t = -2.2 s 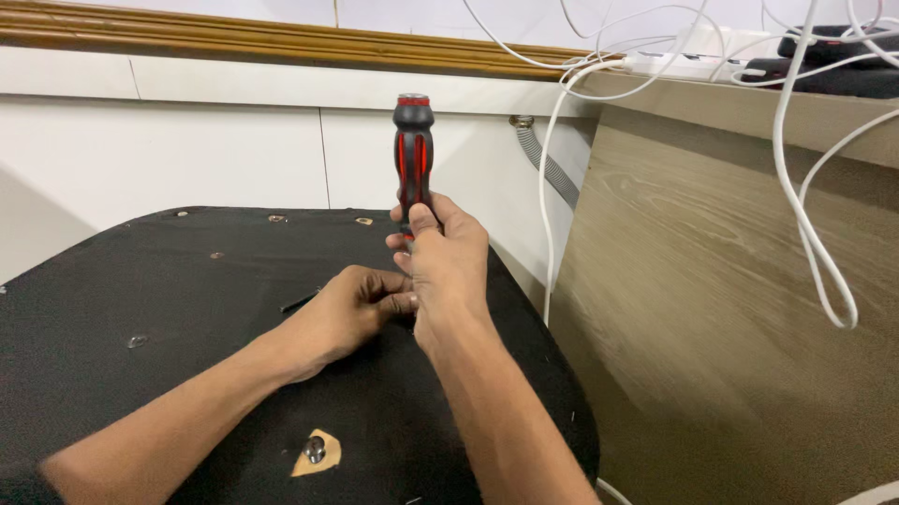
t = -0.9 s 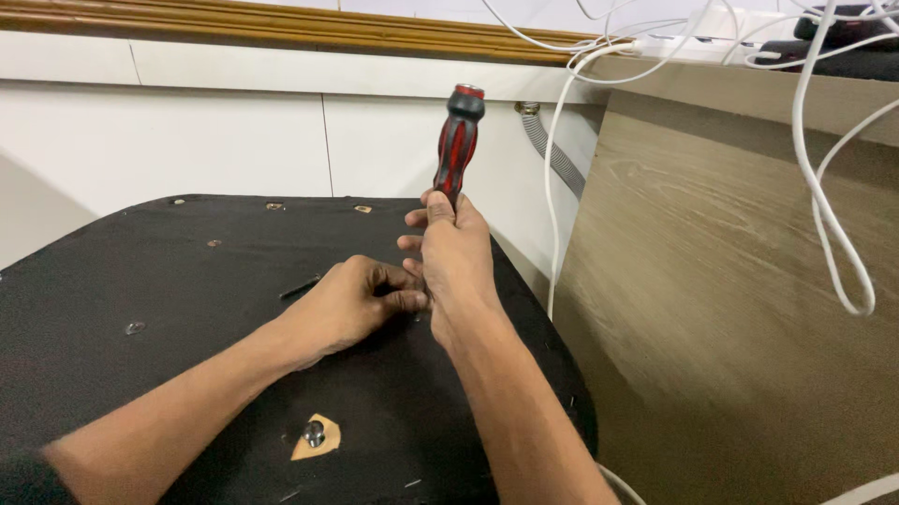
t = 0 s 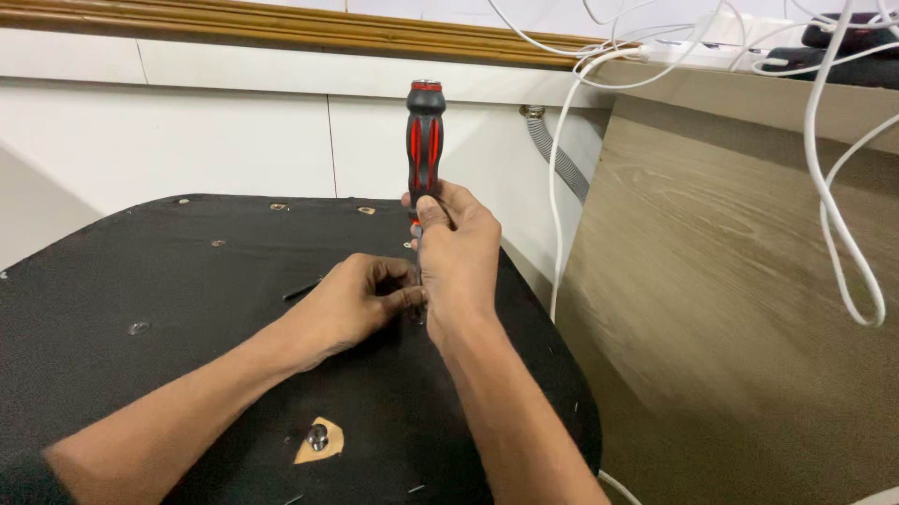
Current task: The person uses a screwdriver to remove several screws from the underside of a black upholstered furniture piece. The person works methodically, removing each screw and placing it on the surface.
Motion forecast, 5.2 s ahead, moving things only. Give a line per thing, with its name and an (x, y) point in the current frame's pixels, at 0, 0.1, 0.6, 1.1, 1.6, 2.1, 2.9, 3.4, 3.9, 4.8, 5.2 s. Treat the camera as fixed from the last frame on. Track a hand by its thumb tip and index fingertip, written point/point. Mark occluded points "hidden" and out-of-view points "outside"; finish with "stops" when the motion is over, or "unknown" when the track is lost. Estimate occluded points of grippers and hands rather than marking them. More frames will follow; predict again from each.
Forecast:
red and black screwdriver: (424, 166) (416, 166) (408, 163) (431, 167) (429, 157) (433, 160) (446, 163) (451, 166) (434, 160) (420, 162) (392, 159)
left hand: (420, 297)/(417, 312) (420, 291)/(428, 284) (421, 278)/(431, 294) (419, 287)/(427, 295) (422, 280)/(433, 294) (420, 282)/(432, 294) (423, 283)/(433, 291) (416, 286)/(410, 314) (409, 294)/(407, 314) (422, 290)/(425, 306) (398, 298)/(385, 303)
right hand: (420, 195)/(409, 183) (419, 206)/(415, 193) (402, 187)/(382, 182) (411, 200)/(422, 195) (415, 186)/(400, 173) (413, 191)/(409, 181) (437, 195)/(414, 206) (436, 193)/(414, 206) (425, 184)/(401, 189) (414, 177)/(392, 183) (381, 185)/(383, 182)

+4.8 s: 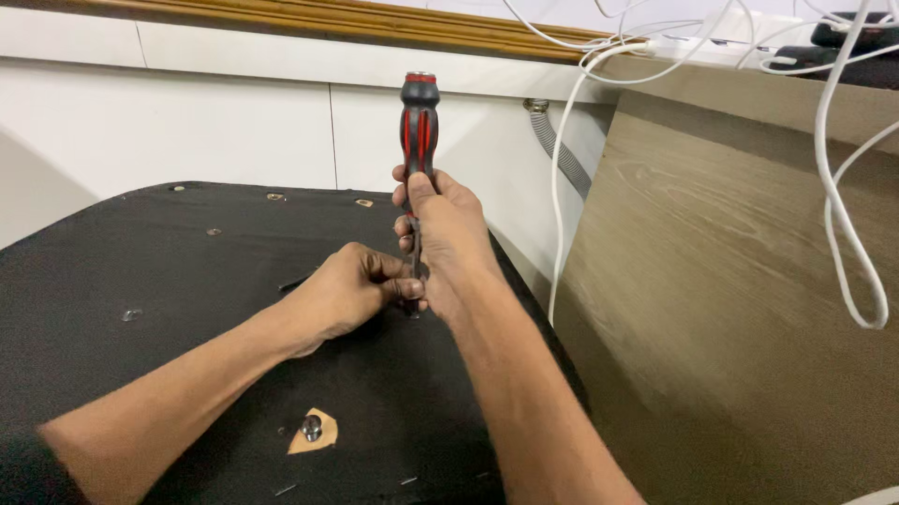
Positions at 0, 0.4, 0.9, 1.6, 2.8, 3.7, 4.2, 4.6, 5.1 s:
red and black screwdriver: (419, 157) (391, 154) (361, 245) (363, 238) (352, 254) (233, 144) (224, 137) (215, 133) (214, 135)
long black screw: (294, 283) (294, 283) hidden hidden hidden (150, 272) (185, 280) (190, 275) (197, 281)
long black screw: (131, 314) (131, 314) (131, 314) (131, 314) (131, 314) (131, 314) (131, 314) (245, 305) (250, 306)
left hand: (420, 287)/(423, 302) (396, 294)/(383, 299) (316, 272)/(321, 263) (324, 265)/(330, 253) (283, 259)/(311, 258) (195, 265)/(192, 280) (226, 274)/(229, 277) (222, 277)/(226, 285) (232, 278)/(237, 285)
right hand: (412, 172)/(391, 179) (379, 181)/(381, 177) (365, 256)/(382, 267) (361, 254)/(382, 263) (355, 277)/(374, 270) (212, 157)/(212, 167) (198, 160)/(203, 163) (196, 157)/(206, 149) (206, 155)/(187, 166)

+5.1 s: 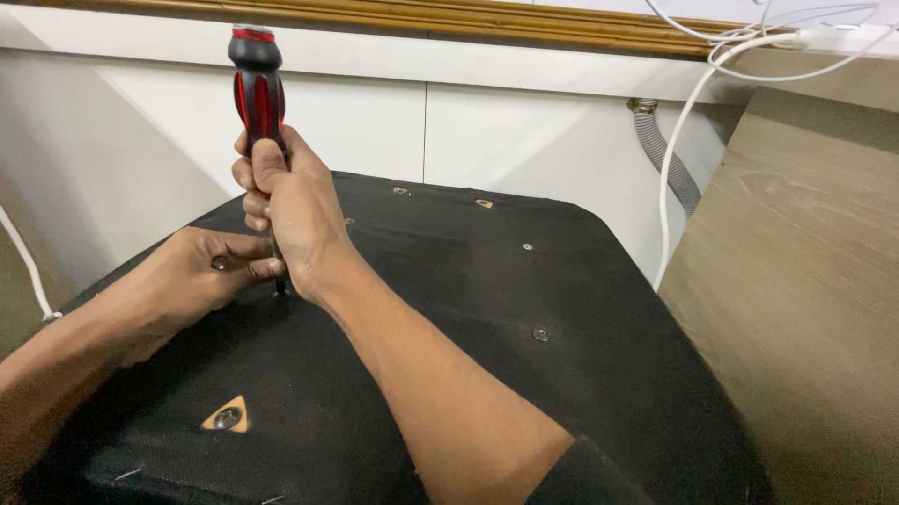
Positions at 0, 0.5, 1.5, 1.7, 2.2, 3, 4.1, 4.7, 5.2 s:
red and black screwdriver: (263, 121) (277, 124) (241, 125) (267, 123) (257, 121) (263, 126) (241, 121) (256, 123) (255, 124)
left hand: (280, 264)/(288, 272) (279, 263)/(285, 276) (276, 271)/(274, 279) (275, 272)/(273, 280) (280, 273)/(278, 281) (278, 269)/(276, 276) (276, 258)/(280, 276) (280, 264)/(277, 285) (282, 266)/(277, 289)
right hand: (253, 140)/(237, 151) (270, 156)/(261, 165) (259, 167)/(242, 165) (250, 177)/(270, 163) (262, 177)/(256, 168) (259, 174)/(250, 166) (246, 173)/(253, 162) (265, 166)/(246, 162) (280, 175)/(268, 167)

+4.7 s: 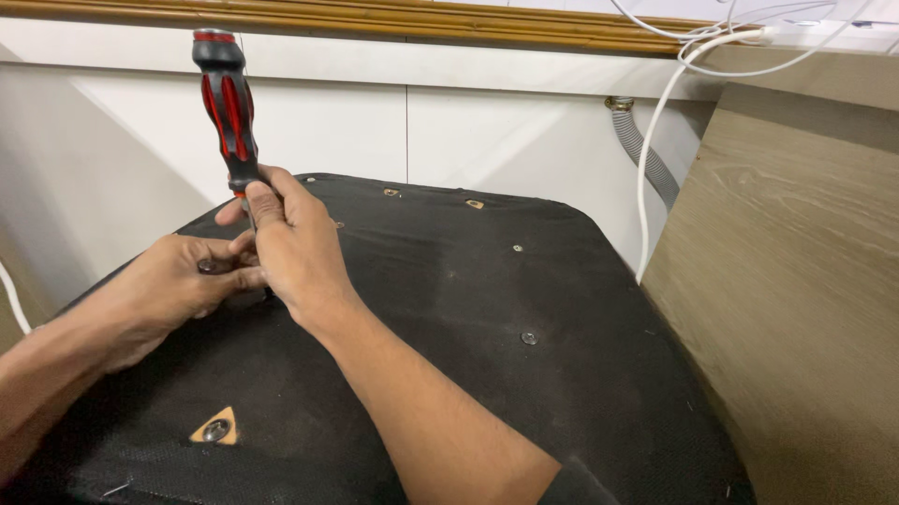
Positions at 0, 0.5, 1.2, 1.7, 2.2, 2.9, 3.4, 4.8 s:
red and black screwdriver: (235, 133) (234, 134) (263, 128) (226, 128) (251, 129) (258, 131) (268, 132) (257, 125)
left hand: (264, 274)/(261, 295) (266, 276)/(261, 299) (268, 277)/(271, 283) (269, 282)/(264, 290) (272, 281)/(267, 288) (274, 289)/(266, 289) (276, 291)/(268, 289) (266, 279)/(265, 285)
right hand: (244, 176)/(225, 172) (260, 184)/(249, 176) (254, 216)/(254, 206) (245, 232)/(251, 223) (244, 231)/(254, 216) (250, 226)/(259, 220) (258, 229)/(269, 222) (247, 241)/(248, 245)

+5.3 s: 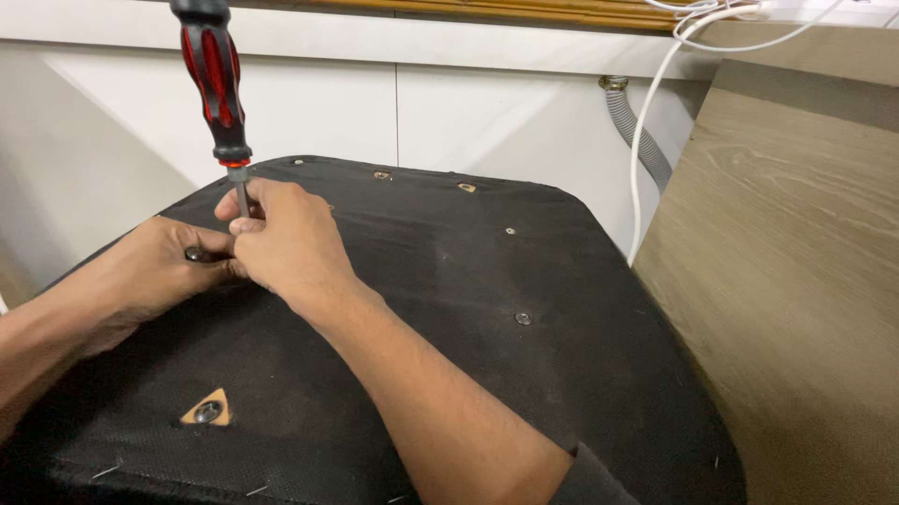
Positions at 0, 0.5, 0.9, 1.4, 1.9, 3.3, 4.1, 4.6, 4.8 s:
red and black screwdriver: (222, 102) (256, 99) (231, 102) (235, 100) (249, 97) (234, 97) (239, 100) (253, 99) (203, 99)
right hand: (234, 236)/(226, 227) (239, 208)/(243, 216) (240, 217)/(233, 207) (248, 219)/(233, 211) (249, 211)/(237, 200) (226, 203)/(232, 207) (235, 200)/(227, 200) (248, 198)/(238, 194) (219, 204)/(220, 201)

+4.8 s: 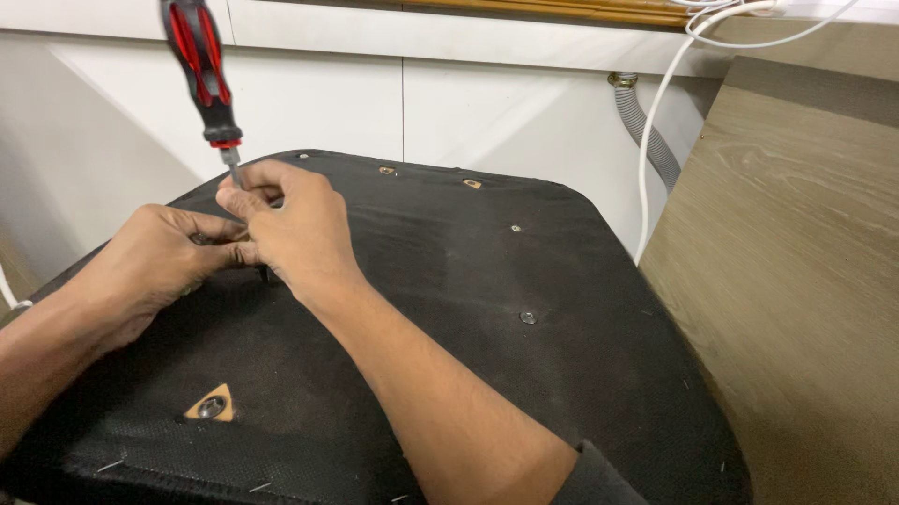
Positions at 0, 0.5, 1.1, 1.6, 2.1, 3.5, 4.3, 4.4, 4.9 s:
red and black screwdriver: (209, 88) (214, 89) (217, 88) (249, 86) (240, 83) (199, 84) (242, 81) (252, 83) (270, 81)
right hand: (225, 195)/(226, 192) (213, 189)/(226, 190) (229, 184)/(241, 182) (235, 182)/(245, 181) (238, 185)/(253, 188) (229, 189)/(240, 193) (224, 177)/(229, 187) (235, 184)/(237, 190) (248, 185)/(248, 181)

